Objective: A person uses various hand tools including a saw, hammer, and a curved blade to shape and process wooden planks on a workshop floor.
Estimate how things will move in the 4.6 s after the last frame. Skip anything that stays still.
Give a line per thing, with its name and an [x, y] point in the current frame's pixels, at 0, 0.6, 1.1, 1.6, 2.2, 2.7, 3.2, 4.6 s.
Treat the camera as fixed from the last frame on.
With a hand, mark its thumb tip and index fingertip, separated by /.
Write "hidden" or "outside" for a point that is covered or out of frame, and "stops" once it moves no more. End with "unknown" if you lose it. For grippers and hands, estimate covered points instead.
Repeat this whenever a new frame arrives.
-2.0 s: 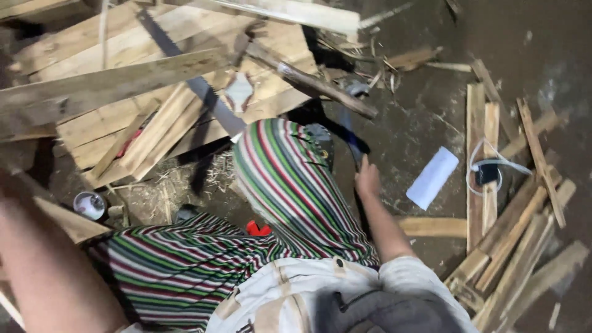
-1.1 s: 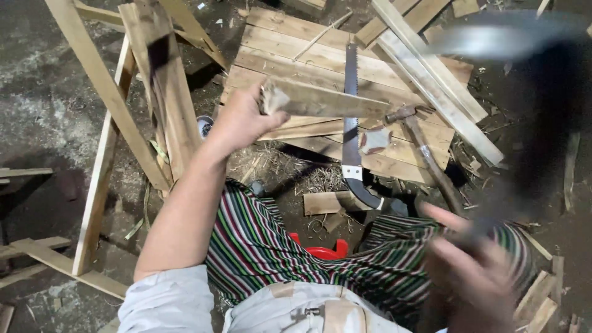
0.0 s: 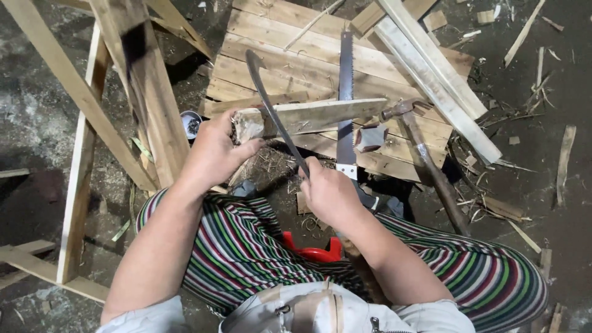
rough-ended wooden plank: [310, 116] [306, 114] [307, 109] [303, 108] [301, 105] [298, 101] [271, 111] [233, 112]
curved billhook with wooden handle: [310, 176] [312, 173] [303, 178] [315, 165] [339, 156] [322, 154] [344, 169] [292, 189]
left hand: [258, 144]/[251, 115] [257, 142]/[252, 117] [257, 137]/[244, 115] [252, 135]/[238, 107] [245, 128]/[234, 102] [253, 123]/[234, 100] [221, 106]/[204, 92] [179, 127]/[163, 126]
right hand: [312, 178]/[308, 170] [315, 174]/[312, 166] [310, 180]/[307, 171] [316, 167]/[317, 158] [332, 152]/[337, 149] [326, 158]/[327, 148] [341, 160]/[343, 163] [290, 193]/[291, 181]

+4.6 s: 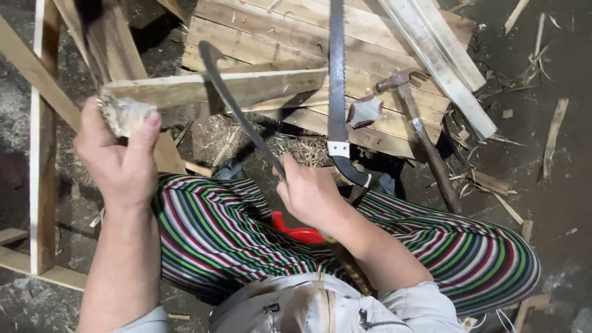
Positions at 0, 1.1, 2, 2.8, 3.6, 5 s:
rough-ended wooden plank: [217, 92] [222, 105] [219, 107] [217, 104] [217, 109] [222, 111]
curved billhook with wooden handle: [285, 176] [292, 147] [312, 142] [320, 137] [310, 135] [312, 135]
left hand: [154, 110]/[135, 109] [169, 129]/[149, 123] [165, 129]/[146, 122] [169, 127]/[145, 119] [167, 138]/[150, 134] [174, 141]/[157, 137]
right hand: [283, 180]/[284, 168] [290, 144]/[288, 138] [302, 134]/[305, 131] [304, 112]/[303, 125] [303, 107]/[297, 120] [304, 110]/[298, 123]

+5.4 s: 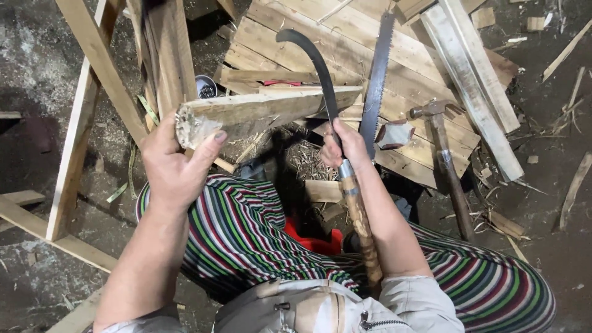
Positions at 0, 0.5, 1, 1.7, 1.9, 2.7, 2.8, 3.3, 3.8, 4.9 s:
rough-ended wooden plank: [268, 109] [268, 107] [267, 110] [276, 108] [277, 110] [283, 117] [284, 119] [285, 116] [286, 107] [293, 121]
curved billhook with wooden handle: [339, 145] [329, 147] [339, 145] [340, 145] [334, 146] [355, 152] [345, 152] [339, 153] [351, 183] [314, 179]
left hand: [219, 130]/[204, 123] [220, 134]/[202, 123] [227, 133]/[209, 122] [231, 134]/[215, 129] [232, 140]/[217, 134] [250, 150]/[231, 131] [251, 151]/[232, 131] [258, 142]/[241, 122] [256, 133]/[238, 118] [259, 153]/[253, 139]
right hand: [336, 119]/[327, 130] [328, 123]/[320, 135] [336, 119]/[329, 129] [337, 119]/[329, 130] [332, 120]/[324, 131] [370, 104]/[344, 120] [355, 108]/[336, 118] [329, 126]/[331, 96] [332, 178]/[330, 149] [312, 173]/[308, 149]

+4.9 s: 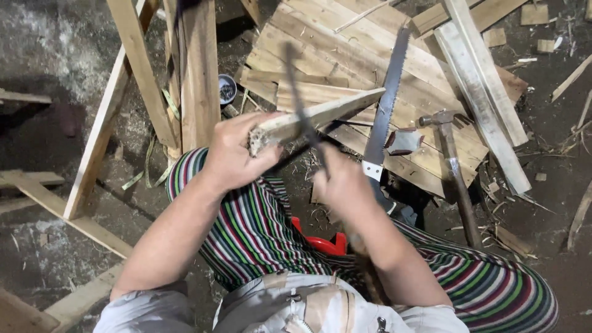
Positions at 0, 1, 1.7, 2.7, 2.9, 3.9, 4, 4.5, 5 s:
rough-ended wooden plank: [314, 117] [307, 111] [302, 105] [305, 99] [309, 108] [306, 108] [306, 107] [300, 101] [298, 101]
curved billhook with wooden handle: [327, 176] [349, 161] [339, 154] [336, 158] [319, 175] [350, 164] [359, 164] [341, 160] [325, 169]
left hand: [281, 145]/[276, 131] [267, 138]/[265, 120] [257, 135]/[251, 117] [262, 129]/[248, 122] [272, 138]/[266, 103] [271, 130]/[254, 93] [270, 130]/[253, 93] [261, 122]/[237, 85] [260, 120]/[235, 84]
right hand: [326, 170]/[323, 147] [340, 150]/[336, 135] [335, 148]/[332, 133] [331, 150]/[325, 136] [313, 177]/[310, 158] [338, 158]/[333, 148] [347, 151]/[345, 145] [332, 158]/[325, 148] [323, 170]/[316, 157]

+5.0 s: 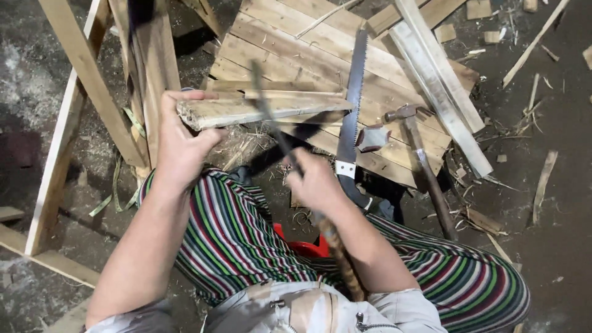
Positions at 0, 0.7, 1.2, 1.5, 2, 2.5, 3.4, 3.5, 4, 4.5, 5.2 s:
rough-ended wooden plank: [264, 109] [265, 106] [263, 99] [264, 98] [264, 107] [264, 102] stops
curved billhook with wooden handle: [300, 173] [318, 161] [321, 159] [320, 157] [307, 168] [281, 181] [308, 167] [295, 174] [294, 170] [310, 165] [311, 165]
left hand: [226, 132]/[196, 97] [225, 126]/[194, 102] [223, 117]/[192, 105] [213, 124]/[195, 103] [202, 124]/[193, 81] [211, 130]/[186, 71] [209, 125]/[183, 81] [209, 125]/[183, 83] [210, 124]/[185, 84] [207, 121]/[179, 82] [209, 123]/[186, 87]
right hand: [298, 174]/[290, 162] [309, 157]/[306, 151] [312, 152]/[309, 145] [310, 157]/[307, 150] [303, 166]/[298, 157] [280, 179]/[280, 173] [299, 160]/[299, 150] [289, 172]/[289, 159] [292, 172]/[291, 159] [305, 162]/[301, 154] [300, 162]/[300, 149]

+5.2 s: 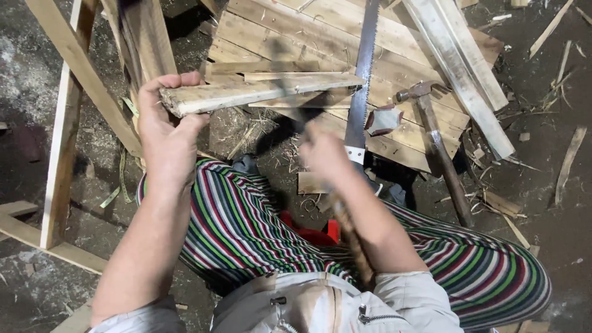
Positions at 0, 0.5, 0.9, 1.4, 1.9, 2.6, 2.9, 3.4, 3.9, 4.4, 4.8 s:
rough-ended wooden plank: [261, 91] [264, 93] [262, 91] [261, 89] [273, 91] [261, 88] [267, 97] [272, 97] [272, 93] [268, 90] [275, 95]
curved billhook with wooden handle: [314, 155] [323, 153] [317, 157] [344, 148] [320, 146] [318, 146] [317, 150] [293, 173] [293, 170] [292, 168] [300, 170]
left hand: [203, 118]/[175, 79] [205, 119]/[176, 76] [206, 116]/[175, 76] [208, 108]/[176, 80] [230, 115]/[210, 88] [228, 118]/[198, 78] [248, 127]/[204, 99] [248, 127]/[203, 101] [248, 129]/[203, 97] [238, 117]/[207, 87] [239, 121]/[212, 100]
right hand: [303, 153]/[303, 139] [312, 147]/[313, 139] [310, 143]/[309, 137] [332, 135]/[335, 128] [308, 141]/[310, 128] [308, 139]/[306, 134] [308, 148]/[304, 141] [289, 176]/[284, 162] [289, 176]/[281, 161] [287, 168]/[283, 157] [289, 170]/[282, 163]

